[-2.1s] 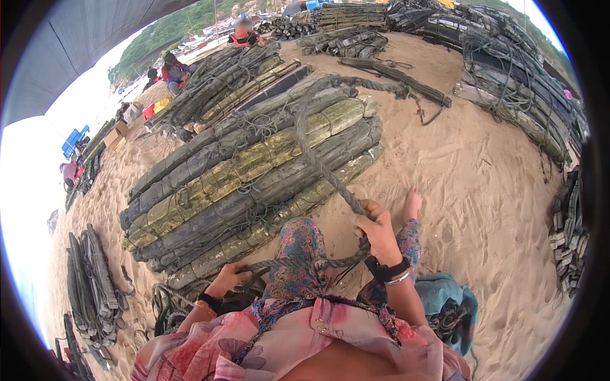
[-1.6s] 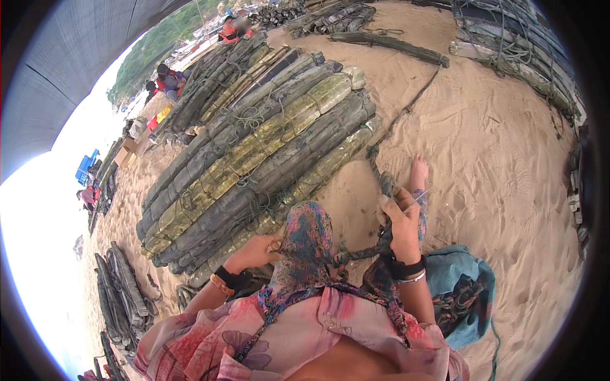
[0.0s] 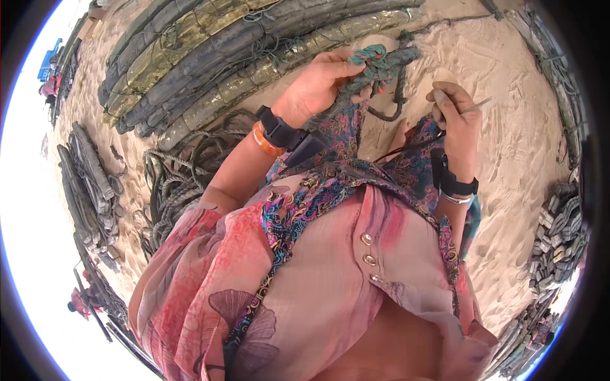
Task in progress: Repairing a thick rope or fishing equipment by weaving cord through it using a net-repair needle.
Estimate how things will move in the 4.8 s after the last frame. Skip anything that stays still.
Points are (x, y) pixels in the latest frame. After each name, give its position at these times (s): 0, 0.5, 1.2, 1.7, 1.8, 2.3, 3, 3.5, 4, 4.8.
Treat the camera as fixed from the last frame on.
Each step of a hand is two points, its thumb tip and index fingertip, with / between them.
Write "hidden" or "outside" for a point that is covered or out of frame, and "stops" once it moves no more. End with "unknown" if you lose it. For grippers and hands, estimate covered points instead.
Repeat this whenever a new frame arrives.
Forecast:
thick grey rope: (402, 81) (445, 101) (421, 111) (412, 114) (417, 117) (430, 109) (423, 87) (422, 106) (416, 118) (409, 144)
green and red knotted rope piece: (374, 63) (398, 84) (378, 96) (370, 79) (373, 78) (392, 106) (378, 76) (390, 90) (386, 101) (378, 126)
metal needle tool: (474, 108) (456, 120) (425, 141) (447, 116) (454, 107) (463, 134) (477, 133) (421, 101) (418, 115) (406, 129)
left hand: (361, 64)/(377, 64) (400, 89)/(403, 89) (393, 120)/(394, 87) (398, 97)/(386, 93) (401, 99)/(390, 92) (388, 127)/(406, 93) (390, 86)/(384, 65) (400, 105)/(396, 77) (391, 115)/(394, 94) (396, 128)/(400, 124)
right hand: (443, 100)/(437, 91) (393, 129)/(393, 125) (410, 118)/(419, 97) (416, 97)/(407, 113) (421, 94)/(407, 116) (436, 104)/(426, 105) (460, 119)/(457, 112) (440, 123)/(434, 104) (445, 134)/(439, 120) (418, 138)/(413, 134)

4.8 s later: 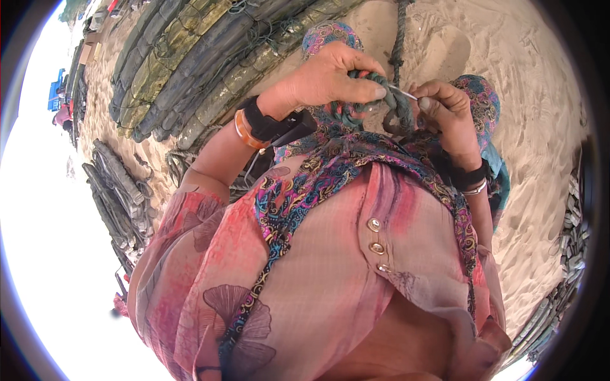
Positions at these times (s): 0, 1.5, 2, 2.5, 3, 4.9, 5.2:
thick grey rope: (403, 110) (407, 101) (420, 88) (413, 76) (413, 87) (425, 83) (426, 92)
green and red knotted rope piece: (360, 95) (378, 73) (384, 77) (387, 57) (388, 66) (385, 63) (386, 72)
metal needle tool: (404, 93) (418, 85) (422, 70) (414, 48) (454, 81) (450, 74) (433, 74)
left hand: (383, 94)/(391, 88) (396, 90)/(393, 69) (400, 63)/(404, 56) (396, 57)/(392, 37) (399, 88)/(391, 58) (396, 52)/(392, 43) (397, 52)/(397, 52)
right hand: (419, 101)/(413, 97) (453, 104)/(441, 88) (434, 79)/(427, 74) (435, 63)/(428, 58) (469, 100)/(465, 93) (468, 87)/(464, 80) (457, 93)/(455, 84)

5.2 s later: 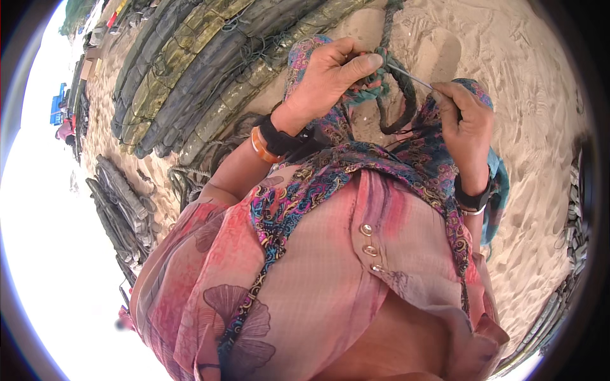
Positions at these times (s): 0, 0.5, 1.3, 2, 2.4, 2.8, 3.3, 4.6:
thick grey rope: (409, 97) (386, 116) (404, 93) (372, 122) (408, 112) (393, 97) (381, 112) (387, 111)
green and red knotted rope piece: (368, 81) (348, 92) (362, 68) (366, 102) (392, 87) (373, 71) (373, 63) (381, 85)
metal needle tool: (416, 79) (395, 91) (462, 69) (378, 114) (426, 40) (406, 56) (374, 82) (408, 62)
left hand: (377, 61)/(379, 61) (368, 75)/(374, 80) (366, 52)/(376, 55) (390, 78)/(388, 89) (399, 75)/(401, 75) (368, 54)/(384, 48) (358, 55)/(369, 38) (378, 86)/(364, 78)
right hand: (441, 95)/(439, 86) (410, 95)/(404, 93) (444, 85)/(445, 72) (397, 99)/(392, 86) (409, 50)/(406, 52) (387, 72)/(382, 66) (387, 85)/(389, 56) (397, 69)/(399, 65)

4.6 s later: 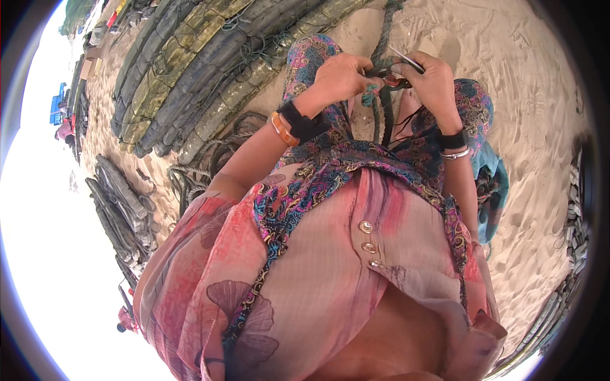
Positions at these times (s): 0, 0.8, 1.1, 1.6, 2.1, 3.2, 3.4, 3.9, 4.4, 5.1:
thick grey rope: (387, 110) (346, 104) (365, 109) (360, 110) (344, 101) (295, 130) (287, 103) (382, 104) (363, 5) (340, 73)
green and red knotted rope piece: (381, 84) (576, 136) (495, 191) hidden hidden hidden hidden hidden hidden hidden
metal needle tool: (408, 60) hidden hidden (499, 210) (471, 176) (396, 20) (398, 26) (408, 58) (366, 86) hidden
blue sack of rope scraps: (490, 192) (490, 192) (490, 192) (484, 191) (479, 185) (494, 196) stops
left hand: (378, 85)/(364, 76) (341, 83)/(337, 76) (344, 74)/(340, 71) (343, 77)/(338, 73) (288, 65)/(294, 50) (128, 345)/(104, 316) (75, 283)/(75, 271) outside (339, 35)/(353, 0) (226, 157)/(252, 105)
right hand: (397, 68)/(399, 63) (573, 154)/(573, 143) (503, 196)/(502, 194) (488, 202)/(492, 203) (468, 178)/(478, 182) (373, 16)/(369, 21) (411, 14)/(406, 15) (375, 81)/(366, 86) (369, 102)/(367, 84) (469, 24)/(463, 22)

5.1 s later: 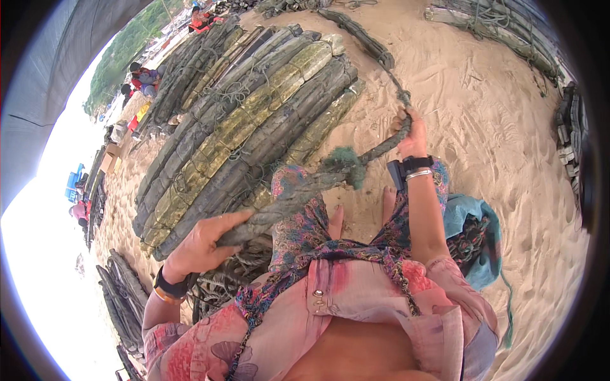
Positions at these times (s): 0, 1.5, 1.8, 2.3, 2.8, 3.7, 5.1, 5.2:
thick grey rope: (310, 189) (270, 237) (281, 227) (288, 191) (303, 210) (334, 225) (319, 257) (317, 256)
metal needle tool: hidden (341, 169) (339, 173) hidden hidden (356, 155) hidden hidden
long dark tied bundle: (360, 35) (384, 93) stops
left hand: (235, 251)/(251, 215) (202, 273)/(185, 262) (240, 300)/(215, 294) (251, 289)/(226, 305) (251, 302)/(226, 312) (268, 288)/(241, 300) (253, 284)/(235, 294) (254, 283)/(236, 292)
right hand: (406, 107)/(402, 109) (329, 185)/(325, 188) (328, 185)/(331, 193) (304, 122)/(301, 130) (327, 143)/(321, 154) (352, 164)/(341, 167) (320, 222)/(322, 222) (319, 219)/(320, 220)

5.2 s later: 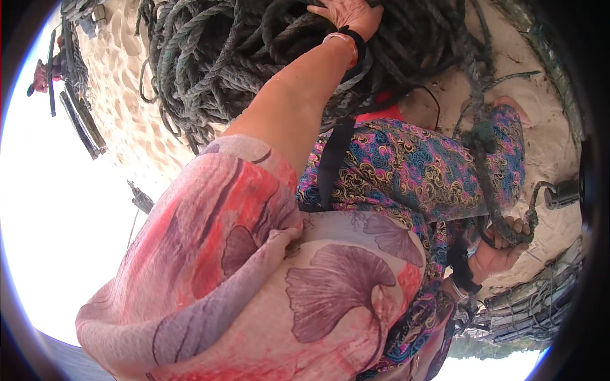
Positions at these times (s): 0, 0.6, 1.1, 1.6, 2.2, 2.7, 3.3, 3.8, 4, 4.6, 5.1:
thick grey rope: (481, 171) (482, 177) (475, 165) (479, 281) (516, 275) (521, 230) (521, 214) (517, 213) (518, 216) (521, 214) (520, 211)
metal needle tool: hidden hidden (509, 278) (485, 374) (507, 300) (415, 280) (420, 287) (424, 292) (426, 313) (395, 282) hidden
blue sack of rope scraps: hidden hidden (451, 259) (451, 259) (451, 259) (445, 257) (450, 229) (448, 259) (450, 270) (430, 283) (430, 283)
left hand: (381, 6)/outside (379, 9)/outside outside unknown
right hand: (524, 248)/(523, 228) (525, 251)/(527, 225) (504, 265)/(506, 258) (488, 365)/(495, 358) (470, 308)/(475, 276) (427, 272)/(426, 265) (420, 229)/(417, 225) (432, 283)/(430, 281) (435, 299)/(438, 299) (400, 276)/(396, 279) (395, 193)/(391, 185)

